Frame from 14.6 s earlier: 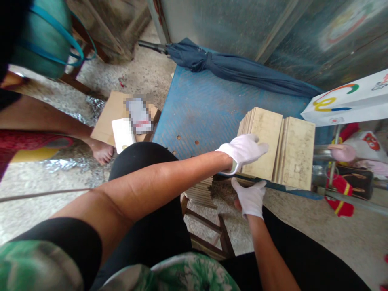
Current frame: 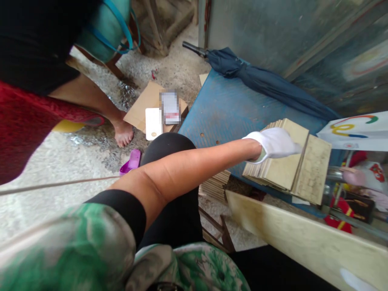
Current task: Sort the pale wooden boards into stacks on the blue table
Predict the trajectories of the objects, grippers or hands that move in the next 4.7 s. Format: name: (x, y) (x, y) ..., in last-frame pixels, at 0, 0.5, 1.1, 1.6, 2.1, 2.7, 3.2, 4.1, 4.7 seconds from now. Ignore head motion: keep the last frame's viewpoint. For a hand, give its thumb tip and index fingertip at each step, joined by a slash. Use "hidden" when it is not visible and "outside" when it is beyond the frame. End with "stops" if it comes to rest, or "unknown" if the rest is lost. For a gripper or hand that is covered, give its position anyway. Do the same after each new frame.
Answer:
pale wooden board with brown back: hidden (309, 143) (268, 141) (244, 145) (241, 144) (246, 131) (250, 139) (238, 141) (231, 141)

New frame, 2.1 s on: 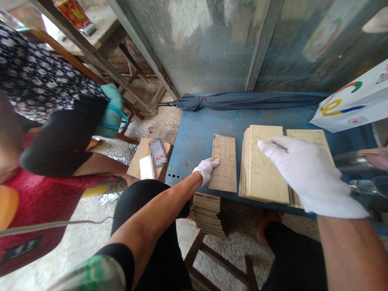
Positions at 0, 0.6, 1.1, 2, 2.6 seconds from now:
pale wooden board with brown back: (224, 163) (223, 150) (233, 156) (224, 160) (217, 163)
left hand: (221, 159)/(222, 158) (224, 160)/(225, 156) (242, 162)/(229, 149) unknown
right hand: (260, 143)/(265, 144) (267, 141)/(270, 144) (270, 141)/(273, 142) (267, 144)/(270, 145) (265, 145)/(269, 154)

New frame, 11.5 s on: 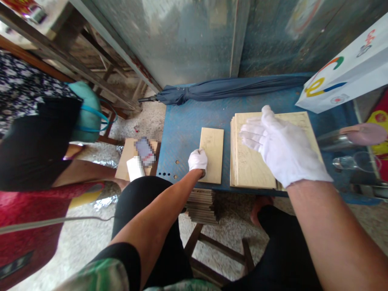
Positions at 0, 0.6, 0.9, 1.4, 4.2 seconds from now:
left hand: (201, 149)/(203, 153) (205, 157)/(199, 155) (206, 158)/(199, 155) (216, 159)/(201, 154) (209, 237)/(219, 220)
right hand: (264, 103)/(250, 121) (266, 103)/(250, 120) (268, 103)/(252, 120) (270, 104)/(255, 119) (292, 113)/(292, 134)

